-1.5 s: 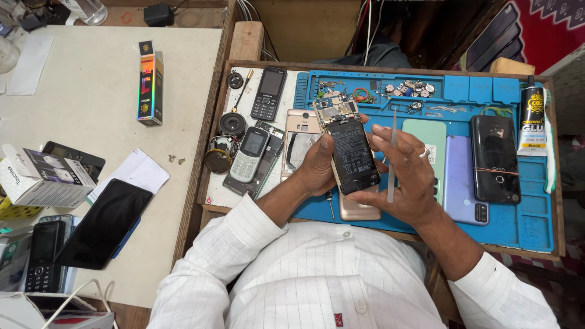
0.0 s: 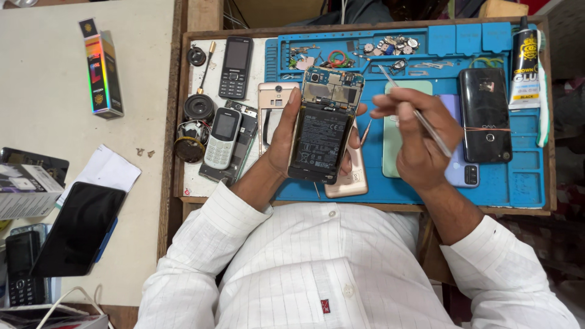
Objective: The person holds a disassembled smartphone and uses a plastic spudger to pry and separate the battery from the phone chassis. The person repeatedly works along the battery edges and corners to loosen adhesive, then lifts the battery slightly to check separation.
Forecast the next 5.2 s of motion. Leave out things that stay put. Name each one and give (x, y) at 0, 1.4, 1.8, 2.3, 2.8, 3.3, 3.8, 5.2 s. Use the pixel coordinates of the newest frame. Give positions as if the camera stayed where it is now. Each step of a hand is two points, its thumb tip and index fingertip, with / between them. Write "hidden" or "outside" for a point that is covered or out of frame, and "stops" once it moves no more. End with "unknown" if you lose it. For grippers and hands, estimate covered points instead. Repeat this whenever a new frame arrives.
disassembled smartphone with black battery: (325, 126) (350, 122) (361, 117) (359, 114) (358, 119) (358, 118) (363, 117) (376, 109)
thin silver pry tool: (416, 112) (386, 107) (398, 103) (397, 100) (396, 106) (396, 107) (402, 103) (419, 102)
left hand: (289, 91)/(362, 109) (324, 108)/(362, 116) (336, 103)/(375, 109) (329, 96)/(374, 111) (328, 102)/(373, 117) (329, 102)/(370, 113) (332, 110)/(376, 107) (360, 119)/(381, 110)
right hand: (406, 109)/(396, 93) (365, 117)/(358, 103) (376, 112)/(369, 98) (380, 107)/(369, 95) (380, 111)/(367, 96) (381, 109)/(368, 96) (386, 105)/(373, 94) (392, 104)/(389, 88)

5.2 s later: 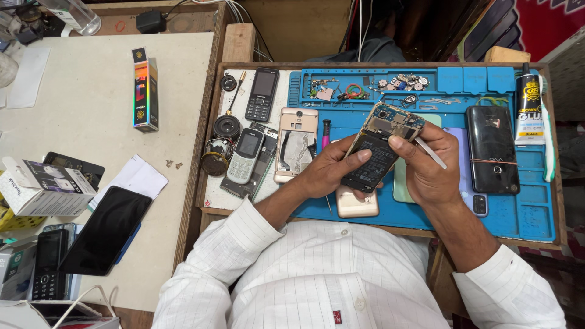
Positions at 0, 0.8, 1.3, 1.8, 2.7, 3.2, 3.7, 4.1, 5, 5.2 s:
disassembled smartphone with black battery: (380, 144) (379, 145) (362, 127) (358, 128) (354, 138) (353, 136) (356, 140) (358, 143) (352, 137) (352, 137)
thin silver pry tool: (420, 142) (416, 141) (410, 133) (398, 146) (394, 152) (406, 156) (409, 153) (410, 152) (401, 152) (401, 152)
left hand: (365, 152)/(384, 145) (363, 151)/(384, 144) (346, 133)/(368, 125) (344, 134)/(361, 127) (336, 129)/(346, 136) (333, 125)/(347, 132) (339, 129)/(351, 134) (342, 132)/(356, 135) (335, 126)/(350, 130) (335, 126)/(349, 130)
right hand: (395, 142)/(392, 127) (395, 141)/(389, 130) (388, 142)/(390, 116) (380, 144)/(375, 140) (376, 150)/(372, 147) (385, 143)/(370, 151) (386, 134)/(368, 146) (388, 132)/(366, 141) (379, 140)/(367, 150) (378, 140)/(366, 150)

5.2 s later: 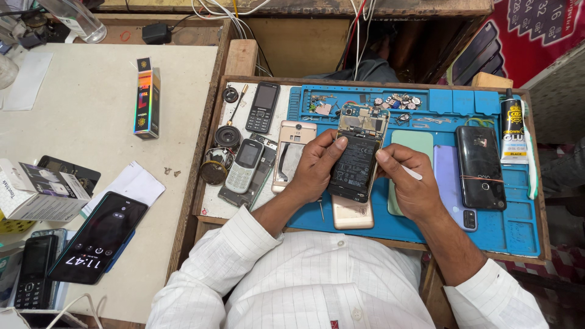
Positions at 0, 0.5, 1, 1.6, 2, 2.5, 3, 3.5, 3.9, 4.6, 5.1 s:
disassembled smartphone with black battery: (357, 152) (346, 141) (340, 136) (355, 122) (361, 120) (358, 145) (358, 146) (358, 148) (356, 149) (365, 144) (361, 149)
thin silver pry tool: (404, 168) (385, 168) (378, 172) (390, 165) (393, 164) (390, 170) (391, 170) (389, 172) (392, 171) (403, 169) (392, 170)
left hand: (341, 141)/(354, 146) (328, 131)/(342, 133) (321, 127)/(333, 132) (342, 143)/(356, 137) (348, 145)/(360, 140) (354, 154)/(364, 153) (352, 152)/(364, 153) (355, 156)/(365, 155) (344, 142)/(356, 137) (349, 151)/(361, 152) (345, 145)/(360, 156)
right hand: (382, 155)/(370, 165) (371, 167)/(363, 169) (361, 180)/(359, 178) (374, 166)/(370, 168) (377, 164)/(373, 166) (370, 170)/(375, 179) (368, 170)/(375, 180) (369, 168)/(362, 173) (373, 166)/(372, 180) (382, 158)/(376, 172) (374, 167)/(363, 166)

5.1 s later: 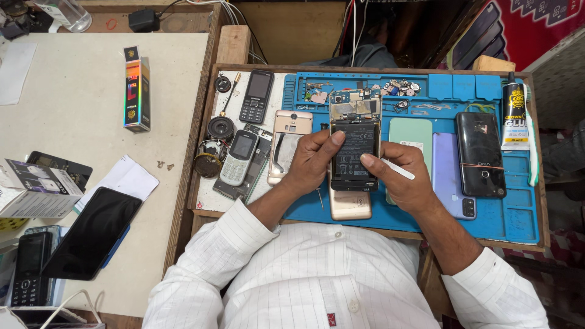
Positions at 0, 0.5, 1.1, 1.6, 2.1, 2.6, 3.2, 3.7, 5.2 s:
disassembled smartphone with black battery: (355, 141) (355, 142) (357, 143) (360, 141) (359, 140) (358, 142) (354, 136) (361, 134) (337, 117)
thin silver pry tool: (387, 163) (385, 164) (389, 164) (392, 164) (392, 163) (389, 164) (384, 165) (389, 163) (400, 135)
left hand: (338, 137)/(354, 147) (336, 138)/(355, 148) (339, 139)/(356, 149) (348, 151)/(359, 158) (345, 148)/(355, 164) (340, 143)/(353, 164) (335, 138)/(353, 156) (345, 148)/(358, 162) (321, 118)/(334, 117)
right hand: (368, 160)/(357, 158) (365, 161)/(354, 155) (369, 157)/(355, 155) (372, 157)/(357, 153) (372, 156)/(357, 154) (369, 158)/(356, 156) (364, 161)/(350, 157) (372, 160)/(358, 155) (398, 144)/(398, 117)

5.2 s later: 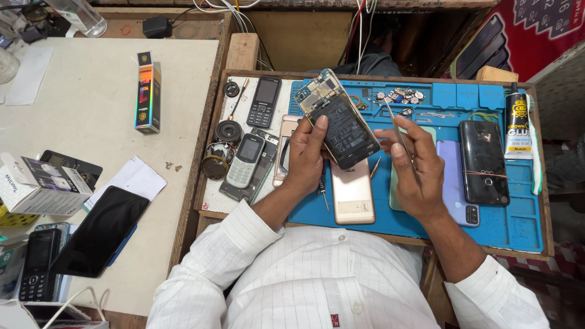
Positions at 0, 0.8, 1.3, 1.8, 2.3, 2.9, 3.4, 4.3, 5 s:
disassembled smartphone with black battery: (338, 120) (332, 126) (338, 134) (340, 137) (331, 128) (331, 126) (330, 127) (341, 141) (342, 141)
thin silver pry tool: (399, 137) (405, 166) (410, 164) (410, 166) (406, 173) (408, 174) (408, 172) (412, 169) (413, 169)
left hand: (322, 121)/(336, 120) (341, 132)/(336, 115) (347, 141)/(342, 121) (348, 143)/(345, 125) (337, 130)/(333, 113) (334, 127)/(332, 112) (331, 126)/(331, 112) (334, 133)/(346, 122) (336, 131)/(348, 123)
right hand: (397, 146)/(397, 120) (384, 159)/(377, 147) (395, 159)/(386, 141) (393, 160)/(380, 147) (387, 163)/(375, 156) (388, 164)/(375, 159) (386, 164)/(377, 154) (392, 161)/(383, 147) (394, 161)/(383, 147)

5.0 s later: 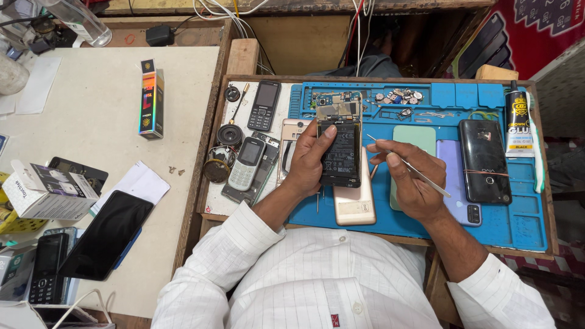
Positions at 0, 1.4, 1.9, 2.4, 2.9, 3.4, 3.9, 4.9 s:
disassembled smartphone with black battery: (339, 140) (332, 136) (326, 127) (334, 138) (332, 140) (331, 141) (339, 149) (334, 139)
thin silver pry tool: (409, 165) (397, 171) (411, 176) (404, 179) (392, 178) (395, 175) (403, 172) (381, 184)
left hand: (333, 129)/(345, 122) (327, 128)/(332, 112) (311, 117)/(331, 103) (312, 114)/(349, 111) (301, 110)/(333, 89) (302, 110)/(331, 89) (318, 126)/(342, 96) (334, 145)/(325, 108)
right hand: (390, 158)/(379, 144) (376, 160)/(365, 150) (379, 158)/(372, 155) (391, 167)/(367, 165) (372, 167)/(373, 161) (376, 168)/(362, 160) (382, 169)/(364, 158) (362, 178)/(353, 163)

